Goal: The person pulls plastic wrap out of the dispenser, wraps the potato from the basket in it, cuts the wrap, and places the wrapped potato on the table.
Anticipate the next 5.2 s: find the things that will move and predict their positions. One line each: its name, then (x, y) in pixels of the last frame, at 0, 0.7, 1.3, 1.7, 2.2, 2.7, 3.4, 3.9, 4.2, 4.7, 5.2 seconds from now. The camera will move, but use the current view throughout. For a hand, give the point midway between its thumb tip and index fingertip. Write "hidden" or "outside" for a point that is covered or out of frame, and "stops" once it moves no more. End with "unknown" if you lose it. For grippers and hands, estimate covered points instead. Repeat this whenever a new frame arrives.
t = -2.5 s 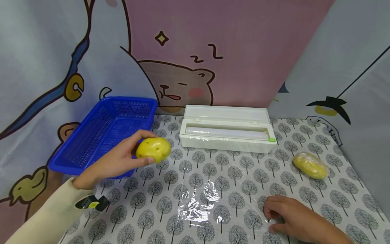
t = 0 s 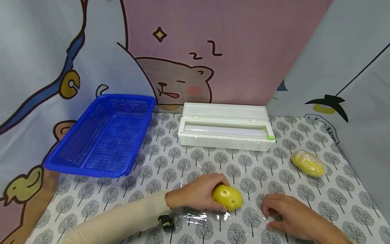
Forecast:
clear plastic wrap sheet: (222, 180) (223, 178) (222, 176) (224, 175) (224, 172) (223, 171) stops
left hand: (232, 201) (232, 200) (232, 197) (233, 195) (235, 196) (236, 202) (231, 200) (227, 198) (229, 195) (230, 194) (224, 188)
right hand: (270, 223) (250, 233) (249, 228) (248, 223) (248, 207) (246, 198) (246, 197) (246, 195) (240, 202) (238, 197) (235, 193)

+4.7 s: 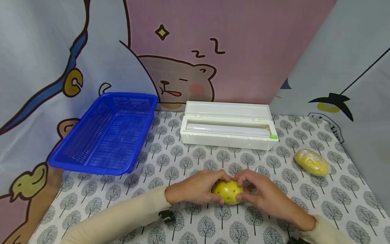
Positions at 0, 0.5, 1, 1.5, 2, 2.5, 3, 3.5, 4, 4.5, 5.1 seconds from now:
yellow potato: (229, 192) (229, 192) (229, 191) (230, 191) (229, 189) (226, 184) (229, 181) (231, 179) (229, 175) (228, 171) (229, 166)
clear plastic wrap sheet: (225, 167) (225, 167) (225, 168) (225, 168) (226, 166) (226, 163) (227, 161) (228, 160) (228, 158) (227, 156) (227, 153)
left hand: (232, 192) (226, 187) (228, 206) (234, 191) (232, 189) (230, 185) (230, 177) (232, 182) (230, 174) (229, 168) (231, 167)
right hand: (240, 196) (237, 192) (237, 190) (237, 190) (246, 189) (237, 188) (238, 182) (238, 179) (237, 176) (236, 171) (235, 165)

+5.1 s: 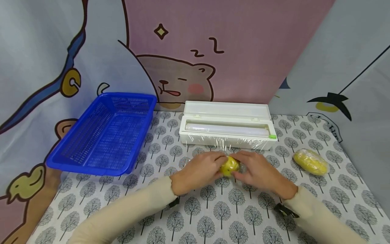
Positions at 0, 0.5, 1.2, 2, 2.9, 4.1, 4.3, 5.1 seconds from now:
yellow potato: (228, 166) (227, 162) (227, 157) (226, 156) (225, 155) (227, 156) (227, 156) (234, 158)
clear plastic wrap sheet: (227, 153) (226, 153) (226, 151) (226, 150) (226, 151) (234, 155) (236, 156) (247, 158)
left hand: (231, 167) (230, 162) (227, 156) (227, 156) (226, 154) (229, 156) (229, 156) (245, 147)
right hand: (234, 165) (234, 164) (233, 156) (236, 153) (235, 156) (251, 147) (267, 141) (274, 137)

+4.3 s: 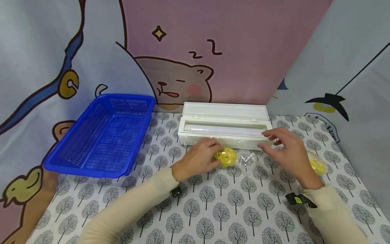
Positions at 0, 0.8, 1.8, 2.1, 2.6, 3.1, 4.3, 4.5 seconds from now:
clear plastic wrap sheet: (234, 157) (246, 159) stops
left hand: (227, 156) (244, 147) (264, 136) (269, 136) (274, 135) (275, 138) stops
right hand: (265, 141) (272, 137) stops

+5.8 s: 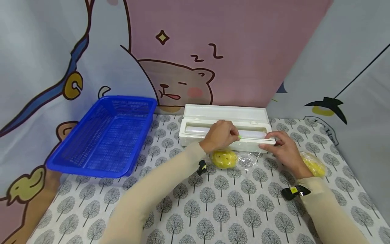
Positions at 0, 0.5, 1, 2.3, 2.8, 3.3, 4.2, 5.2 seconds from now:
green slide cutter: (239, 137) (222, 136) (207, 135) (194, 133) (189, 133) (185, 132) stops
left hand: (244, 138) (227, 136) (211, 135) (197, 134) (192, 133) (187, 133) (188, 132) (191, 132)

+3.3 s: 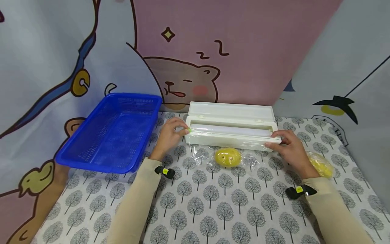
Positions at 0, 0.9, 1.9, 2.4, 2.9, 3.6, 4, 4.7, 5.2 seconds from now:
left hand: (192, 131) (192, 130) (196, 130) (194, 131) (193, 131) (191, 128) (190, 127) (192, 138) (197, 137)

